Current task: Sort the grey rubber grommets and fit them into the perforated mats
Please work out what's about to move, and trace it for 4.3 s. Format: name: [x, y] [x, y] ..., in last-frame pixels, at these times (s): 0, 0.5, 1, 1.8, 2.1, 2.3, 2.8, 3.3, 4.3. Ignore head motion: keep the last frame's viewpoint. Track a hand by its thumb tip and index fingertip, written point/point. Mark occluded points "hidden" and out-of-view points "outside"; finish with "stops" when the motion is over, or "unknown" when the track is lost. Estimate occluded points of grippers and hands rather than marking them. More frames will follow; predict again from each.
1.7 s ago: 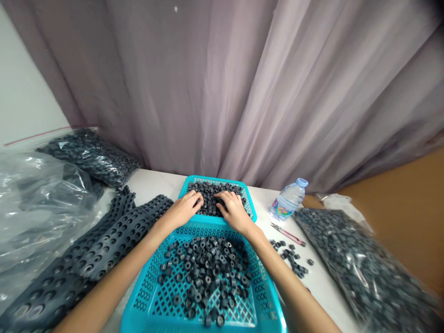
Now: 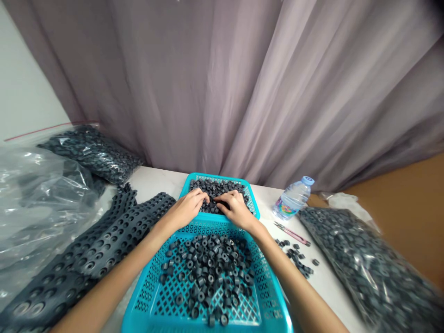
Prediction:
handful of grey rubber grommets: hidden hidden [201, 198] [204, 205] [205, 204] [205, 203] [212, 205] stops
left hand: [203, 199]/[210, 202] [203, 199]/[210, 203] [207, 197]/[210, 196] [211, 198]/[212, 205] [220, 203]/[215, 205] [218, 198]/[212, 204] [216, 196]/[208, 205] [219, 203]/[213, 208] [211, 189]/[219, 197]
right hand: [218, 203]/[213, 198] [218, 203]/[213, 200] [218, 200]/[219, 197] [216, 203]/[217, 204] [217, 201]/[216, 203] [218, 202]/[215, 200] [216, 206]/[214, 200] [215, 209]/[210, 203] [210, 208]/[206, 203]

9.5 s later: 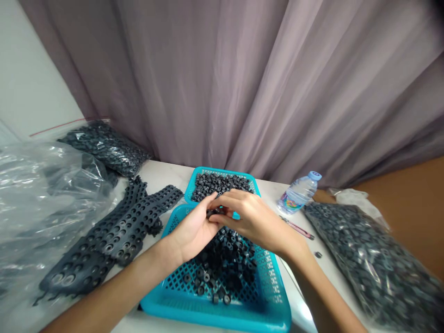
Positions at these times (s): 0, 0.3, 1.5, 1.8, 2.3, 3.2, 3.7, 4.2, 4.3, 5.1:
grey rubber grommet: hidden hidden [227, 191] [228, 192] [225, 192] [227, 193] [229, 195] [232, 198] stops
handful of grey rubber grommets: [214, 212] [213, 213] [210, 193] [210, 194] [202, 200] [195, 205] [196, 209] stops
left hand: [216, 194]/[222, 198] [217, 194]/[220, 196] [224, 189]/[223, 197] [225, 190]/[222, 198] [224, 200]/[222, 192] [220, 197]/[223, 193] [231, 197]/[228, 186] [222, 202]/[227, 198] stops
right hand: [213, 218]/[212, 211] [210, 222]/[207, 213] [235, 194]/[226, 186] [235, 192]/[227, 186] [233, 195]/[231, 189] [232, 197]/[230, 192] [234, 197]/[234, 194] [238, 200]/[237, 197] [238, 199]/[238, 197] [238, 202]/[241, 199]

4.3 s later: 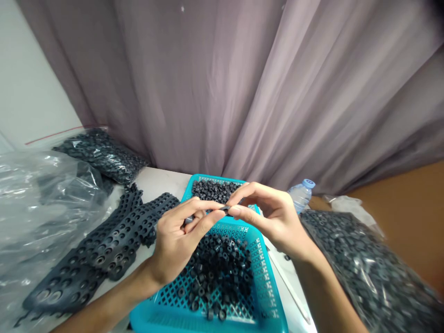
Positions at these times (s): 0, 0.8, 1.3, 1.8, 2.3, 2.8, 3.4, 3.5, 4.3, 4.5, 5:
pink-handled metal snips: hidden hidden hidden hidden [316, 247] [294, 235] [295, 234] [298, 233] [304, 268] [302, 269] [308, 250]
grey rubber grommet: [225, 209] [227, 210] [227, 212] [225, 208] [235, 221] [295, 298] [307, 288] [305, 286] [282, 262] [280, 262] [267, 263]
handful of grey rubber grommets: [187, 223] [187, 222] [187, 224] [190, 218] [204, 228] [257, 287] [274, 280] [273, 279] [254, 258] [252, 258] hidden
left hand: [216, 212]/[221, 209] [217, 214]/[222, 208] [219, 215]/[223, 211] [219, 213]/[220, 205] [233, 228]/[231, 223] [295, 300]/[290, 295] [307, 293]/[303, 288] [305, 290]/[301, 286] [285, 265]/[277, 261] [284, 265]/[276, 261] [277, 270]/[260, 258]
right hand: [231, 210]/[231, 208] [230, 213]/[233, 211] [231, 214]/[233, 210] [229, 211]/[231, 208] [243, 227]/[241, 224] [295, 230]/[293, 231] [297, 233]/[294, 236] [301, 233]/[297, 236] [306, 276]/[290, 257] [304, 277]/[289, 255] [309, 261]/[292, 240]

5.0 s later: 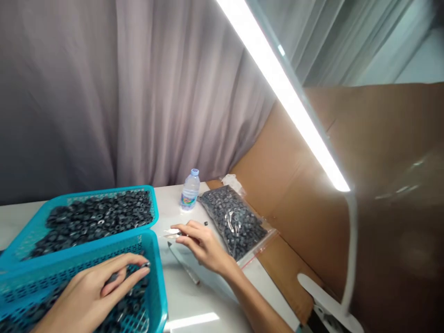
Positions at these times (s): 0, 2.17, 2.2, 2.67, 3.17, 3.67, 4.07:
pink-handled metal snips: [175, 232] [211, 209] [211, 209] [207, 216] [181, 232] [158, 264] [156, 266]
grey rubber grommet: [147, 265] hidden hidden [122, 255] [133, 266] [141, 270] [141, 272]
handful of grey rubber grommets: hidden hidden hidden [69, 273] [94, 281] [101, 290] [101, 293]
right hand: [179, 240]/[171, 228] [213, 204]/[207, 203] [213, 204]/[207, 203] [206, 209]/[202, 210] [182, 237]/[177, 229] [167, 269]/[155, 254] [166, 272]/[153, 254]

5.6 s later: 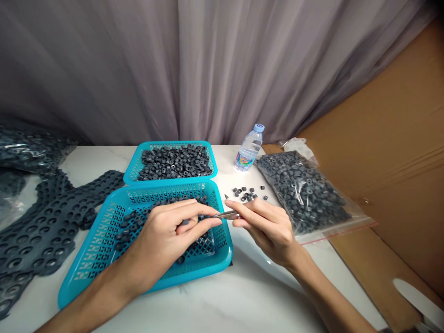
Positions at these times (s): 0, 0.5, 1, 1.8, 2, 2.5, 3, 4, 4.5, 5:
pink-handled metal snips: [232, 215] [233, 216] [235, 214] [232, 216] [233, 216] [234, 217] [236, 219] [237, 221] stops
grey rubber grommet: [218, 216] [218, 217] [219, 217] [217, 217] [218, 217] [218, 218] [219, 219] [221, 223] stops
left hand: [214, 220]/[218, 216] [215, 221]/[219, 217] [215, 221]/[220, 217] [213, 220]/[219, 215] [213, 221]/[220, 218] [212, 220]/[219, 216] [208, 225]/[220, 216] [208, 231]/[222, 218] stops

